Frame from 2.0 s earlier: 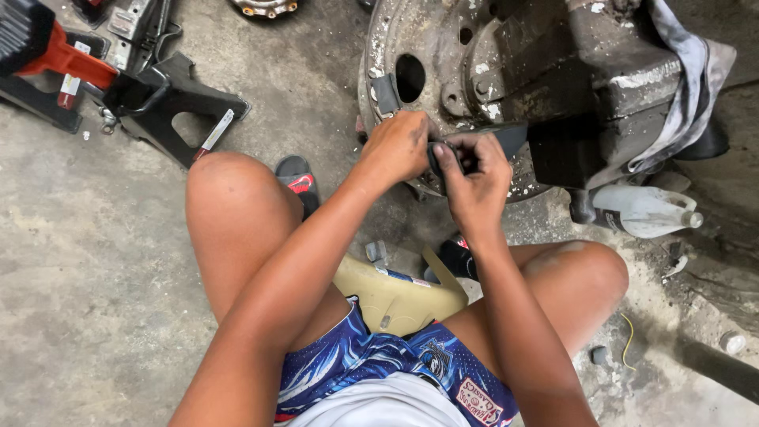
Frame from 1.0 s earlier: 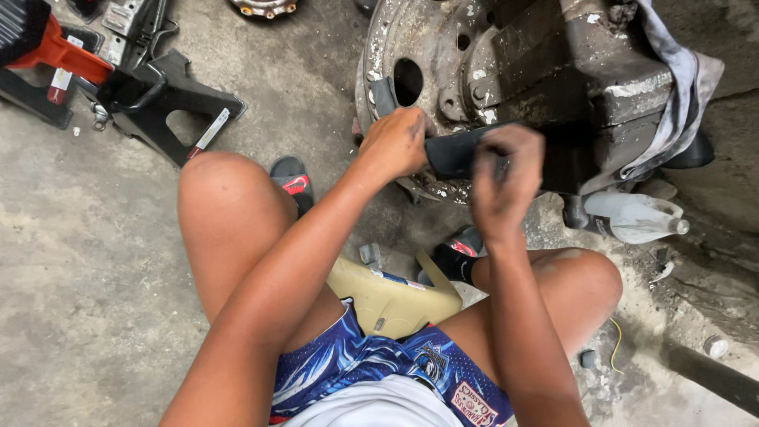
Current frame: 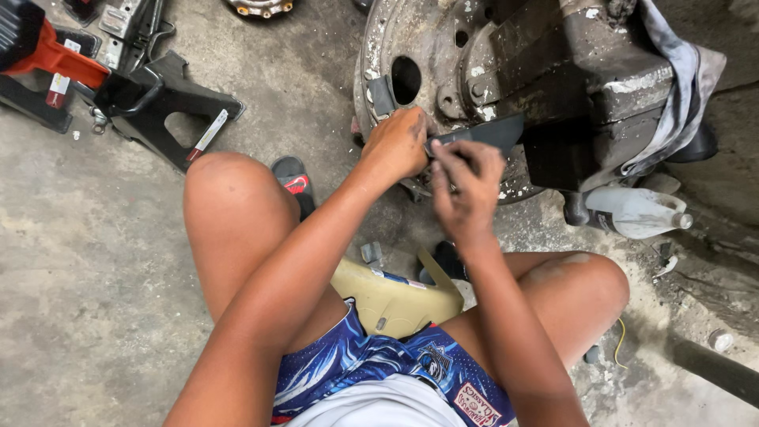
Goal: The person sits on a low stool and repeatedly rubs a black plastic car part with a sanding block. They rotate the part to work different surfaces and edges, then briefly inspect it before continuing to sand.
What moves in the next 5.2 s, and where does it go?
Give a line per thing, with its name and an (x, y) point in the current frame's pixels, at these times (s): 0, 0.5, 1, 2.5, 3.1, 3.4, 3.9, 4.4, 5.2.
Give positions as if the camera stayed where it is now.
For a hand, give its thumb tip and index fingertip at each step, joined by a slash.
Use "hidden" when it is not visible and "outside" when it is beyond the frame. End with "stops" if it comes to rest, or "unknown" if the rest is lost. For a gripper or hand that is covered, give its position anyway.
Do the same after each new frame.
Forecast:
black plastic car part: (476, 139) (472, 144) (470, 140) (463, 126) (456, 133) (439, 153) (442, 149) (448, 148) (443, 123)
small grey sanding block: (436, 146) hidden hidden hidden (408, 142) hidden hidden hidden hidden
left hand: (432, 145)/(425, 129) (433, 143)/(426, 131) (422, 108)/(426, 124) (430, 132)/(417, 116) (396, 132)/(409, 122) (403, 159)/(402, 143) (404, 155)/(407, 141) (417, 155)/(419, 141) (400, 142)/(397, 120)
right hand: (443, 160)/(443, 142) (480, 140)/(481, 121) (491, 146)/(491, 128) (488, 151)/(489, 132) (419, 170)/(414, 153) (472, 138)/(474, 117) (451, 151)/(455, 126) (464, 151)/(473, 124) (480, 143)/(475, 127)

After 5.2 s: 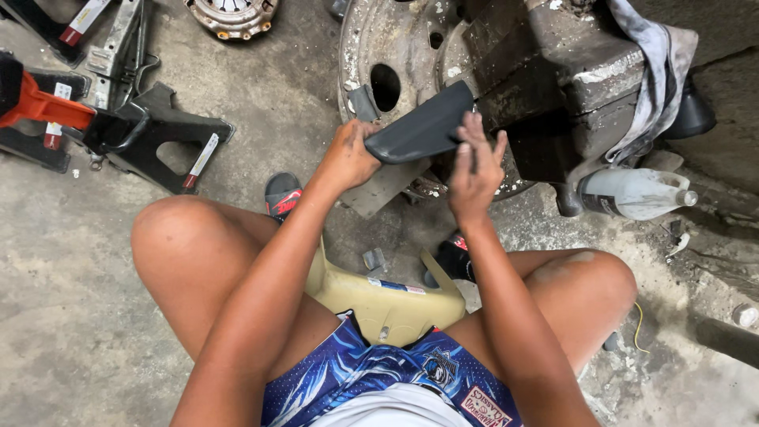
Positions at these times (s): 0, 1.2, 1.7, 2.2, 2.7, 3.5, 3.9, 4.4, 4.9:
black plastic car part: (425, 127) (407, 120) (417, 153) (426, 123) (428, 137) (434, 169) (433, 171) (442, 170) (409, 159)
small grey sanding block: hidden hidden (451, 153) hidden hidden hidden hidden hidden (470, 126)
left hand: (384, 150)/(379, 128) (374, 147)/(371, 116) (404, 205)/(385, 144) (396, 186)/(375, 121) (396, 195)/(376, 135) (396, 215)/(395, 160) (390, 215)/(389, 159) (401, 213)/(402, 162) (380, 214)/(345, 131)
right hand: (461, 144)/(455, 129) (459, 153)/(448, 153) (451, 150)/(442, 145) (485, 144)/(477, 133) (464, 154)/(469, 128) (482, 153)/(490, 129) (498, 139)/(493, 125) (436, 173)/(430, 164) (488, 141)/(477, 137)

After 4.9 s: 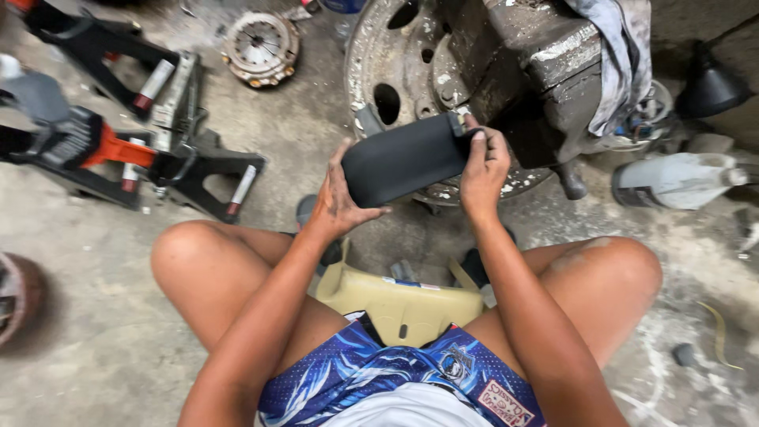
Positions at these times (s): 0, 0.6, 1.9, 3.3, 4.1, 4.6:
black plastic car part: (406, 160) (378, 168) (381, 201) (401, 167) (380, 171) (373, 180)
small grey sanding block: (460, 123) (433, 159) hidden (395, 186) (462, 161) (470, 188)
left hand: (385, 213)/(344, 140) (376, 221)/(316, 172) (385, 246)/(331, 206) (396, 219)/(345, 181) (381, 219)/(314, 177) (374, 217)/(361, 140)
right hand: (479, 135)/(470, 134) (435, 168)/(436, 156) (404, 192)/(394, 187) (403, 210)/(394, 202) (473, 161)/(470, 158) (474, 187)/(471, 174)

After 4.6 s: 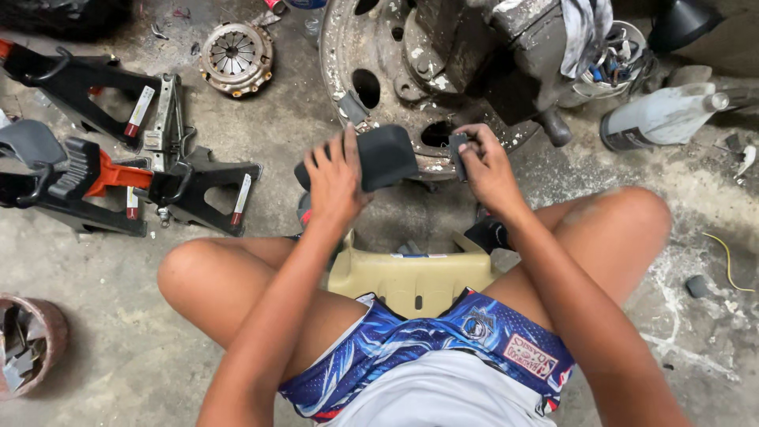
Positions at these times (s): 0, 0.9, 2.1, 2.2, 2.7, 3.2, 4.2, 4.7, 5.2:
black plastic car part: (365, 160) (414, 132) (433, 125) (433, 126) (435, 130) (379, 122) (398, 143) (398, 143) (400, 150)
small grey sanding block: (459, 152) (493, 124) (482, 116) (481, 118) hidden hidden (442, 114) (434, 106) (442, 107)
left hand: (372, 197)/(347, 123) (400, 178)/(422, 93) (429, 160)/(449, 89) (432, 161)/(452, 88) (431, 169)/(452, 95) (373, 165)/(344, 90) (395, 167)/(381, 140) (386, 137)/(384, 135) (379, 139)/(376, 160)
right hand: (463, 150)/(458, 139) (499, 119)/(502, 114) (470, 137)/(491, 110) (469, 137)/(489, 110) (477, 129)/(491, 110) (395, 153)/(397, 136) (475, 115)/(470, 104) (434, 121)/(444, 99) (445, 100)/(447, 93)

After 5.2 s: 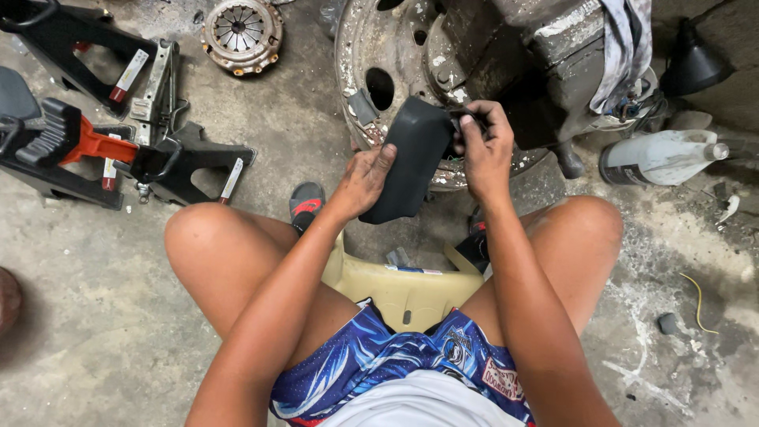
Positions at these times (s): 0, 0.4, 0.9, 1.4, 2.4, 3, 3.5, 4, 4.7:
black plastic car part: (410, 160) (401, 151) (396, 136) (389, 130) (394, 128) (396, 126) (409, 134) (411, 127) (410, 134)
small grey sanding block: (460, 122) (451, 120) (414, 177) (406, 182) (403, 204) (412, 147) (447, 107) (395, 174) (419, 140)
left hand: (391, 147)/(383, 167) (380, 132)/(381, 163) (373, 113)/(378, 149) (358, 102)/(384, 127) (367, 99)/(390, 127) (368, 93)/(388, 129) (395, 109)/(401, 141) (390, 105)/(380, 148) (387, 110)/(386, 125)
right hand: (464, 116)/(468, 109) (445, 113)/(459, 116) (413, 169)/(431, 167) (406, 175)/(422, 173) (397, 209)/(409, 202) (413, 148)/(428, 147) (451, 111)/(456, 105) (394, 174)/(404, 171) (425, 135)/(424, 138)

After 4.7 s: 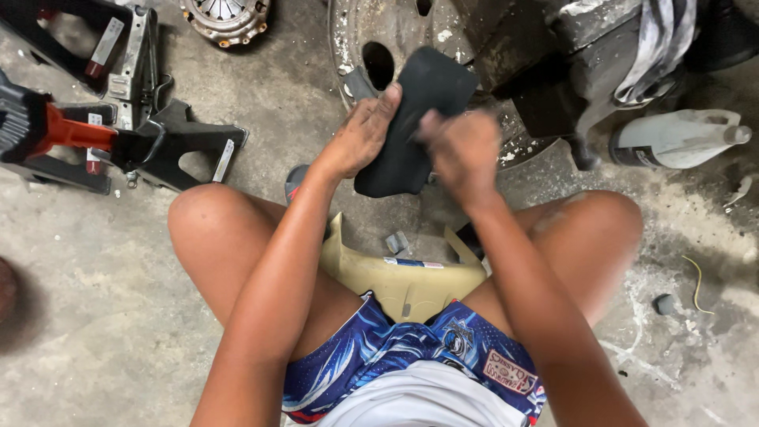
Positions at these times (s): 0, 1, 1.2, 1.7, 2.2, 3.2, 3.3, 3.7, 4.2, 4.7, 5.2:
black plastic car part: (413, 121) (413, 118) (425, 125) (431, 126) (427, 123) (421, 106) (421, 104) (416, 92) (416, 87) (421, 72) (418, 77)
small grey sanding block: (422, 132) (417, 144) (448, 123) (499, 92) (457, 95) (425, 143) (428, 138) (440, 12) (422, 56) (405, 97) (395, 102)
left hand: (387, 96)/(386, 109) (384, 93)/(386, 90) (409, 108)/(405, 90) (410, 103)/(411, 99) (409, 88)/(412, 99) (380, 67)/(410, 74) (379, 57)/(412, 70) (386, 31)/(410, 43) (388, 28)/(418, 36) (375, 22)/(415, 32) (372, 19)/(414, 42)
right hand: (429, 126)/(428, 130) (402, 159)/(421, 144) (448, 113)/(456, 107) (505, 107)/(522, 97) (448, 129)/(452, 103) (388, 212)/(427, 147) (398, 208)/(431, 144) (417, 55)/outside (414, 104)/(444, 41) (389, 178)/(407, 101) (371, 187)/(394, 107)

